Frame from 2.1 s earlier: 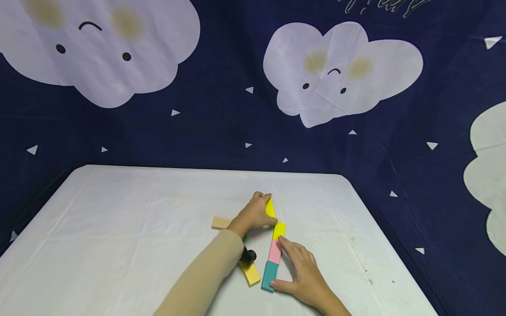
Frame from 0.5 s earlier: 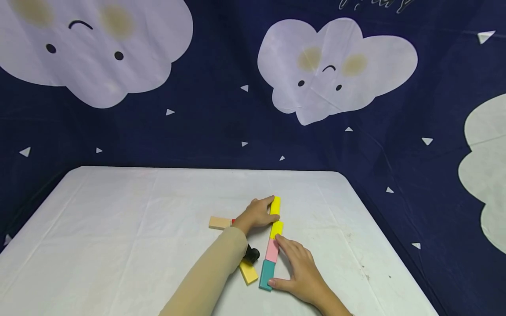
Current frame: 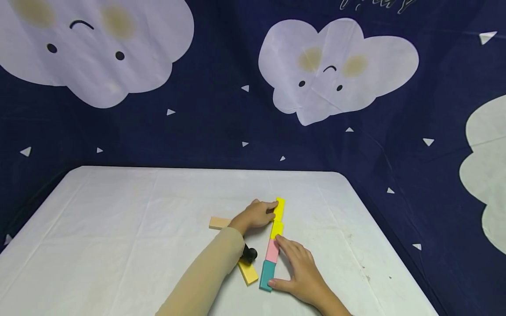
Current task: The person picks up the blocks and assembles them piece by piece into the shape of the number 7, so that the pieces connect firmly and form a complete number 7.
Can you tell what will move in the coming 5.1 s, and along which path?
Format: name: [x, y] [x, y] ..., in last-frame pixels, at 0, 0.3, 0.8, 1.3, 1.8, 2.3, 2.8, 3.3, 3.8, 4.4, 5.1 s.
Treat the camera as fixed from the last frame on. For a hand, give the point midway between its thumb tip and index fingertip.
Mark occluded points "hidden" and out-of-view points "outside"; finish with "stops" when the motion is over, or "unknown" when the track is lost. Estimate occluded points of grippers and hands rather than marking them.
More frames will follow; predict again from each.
left hand: [278, 209] [279, 211] [279, 215] [281, 216] [279, 217] [277, 218] [272, 216] [266, 229] [274, 269] [278, 289] [278, 288]
right hand: [272, 259] [272, 259] [273, 259] [273, 259] [273, 259] [273, 259] [273, 257] [280, 252] [289, 232] [266, 229] [251, 230]

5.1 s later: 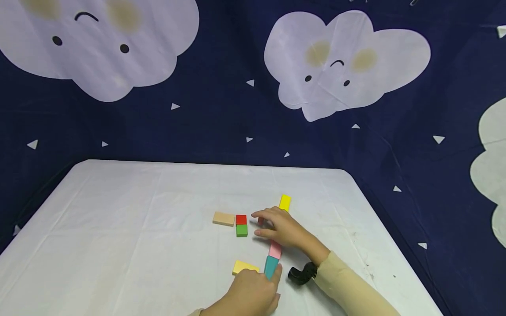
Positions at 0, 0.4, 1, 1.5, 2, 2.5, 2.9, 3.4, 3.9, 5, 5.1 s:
red cube: [241, 219] [241, 219] [241, 220] [240, 219] [243, 218] [255, 207] [267, 195] [280, 189] [285, 191] stops
right hand: [254, 226] [250, 217] [245, 219] [245, 220] [246, 220] [258, 208] [270, 196] [284, 190] stops

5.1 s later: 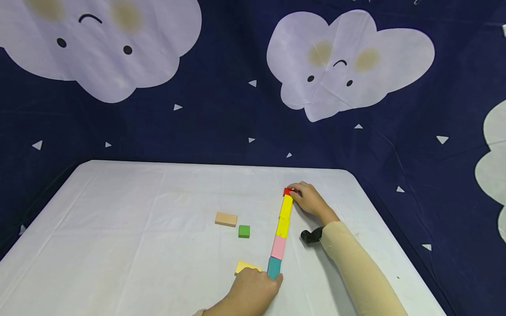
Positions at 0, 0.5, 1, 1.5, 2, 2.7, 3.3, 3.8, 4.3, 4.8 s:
pale yellow rectangular block: [247, 267] [247, 267] [247, 267] [247, 267] [247, 267] [249, 271] [249, 269] [250, 250] [256, 206] [265, 195]
left hand: [277, 287] [277, 287] [278, 288] [277, 288] [265, 274] [243, 273] [242, 270] [243, 249] [249, 207] [260, 197]

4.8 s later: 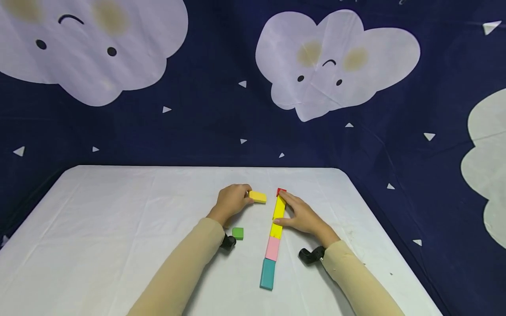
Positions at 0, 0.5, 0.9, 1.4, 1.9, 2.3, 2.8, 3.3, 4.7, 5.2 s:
pale yellow rectangular block: [257, 197] [263, 195] [265, 195] [267, 195] stops
left hand: [253, 198] [258, 196] [260, 196] [262, 195] [263, 192] [264, 192] [264, 191] [265, 190] [286, 263] [278, 279]

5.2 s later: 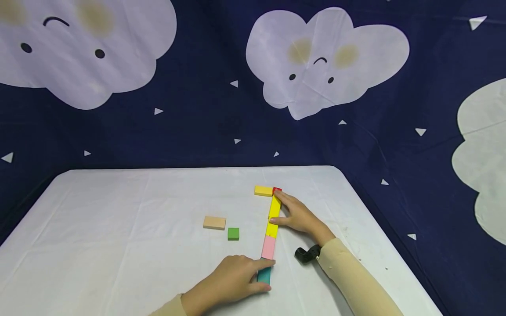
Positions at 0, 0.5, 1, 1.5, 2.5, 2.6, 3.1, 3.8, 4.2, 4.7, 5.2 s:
green cube: [233, 233] [233, 233] [233, 233] [233, 233] [239, 225] [240, 222] [247, 193] stops

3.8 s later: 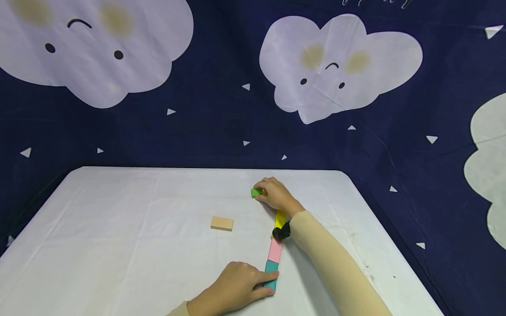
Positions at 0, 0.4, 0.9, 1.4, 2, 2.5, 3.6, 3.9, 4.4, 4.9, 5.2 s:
plain wooden rectangular block: [222, 224] [222, 224] [222, 224] [222, 224] [222, 223] [225, 214] [241, 191] stops
right hand: [255, 194] [256, 193] [257, 193] [241, 199] [224, 227] [230, 215] [248, 195] [250, 195] stops

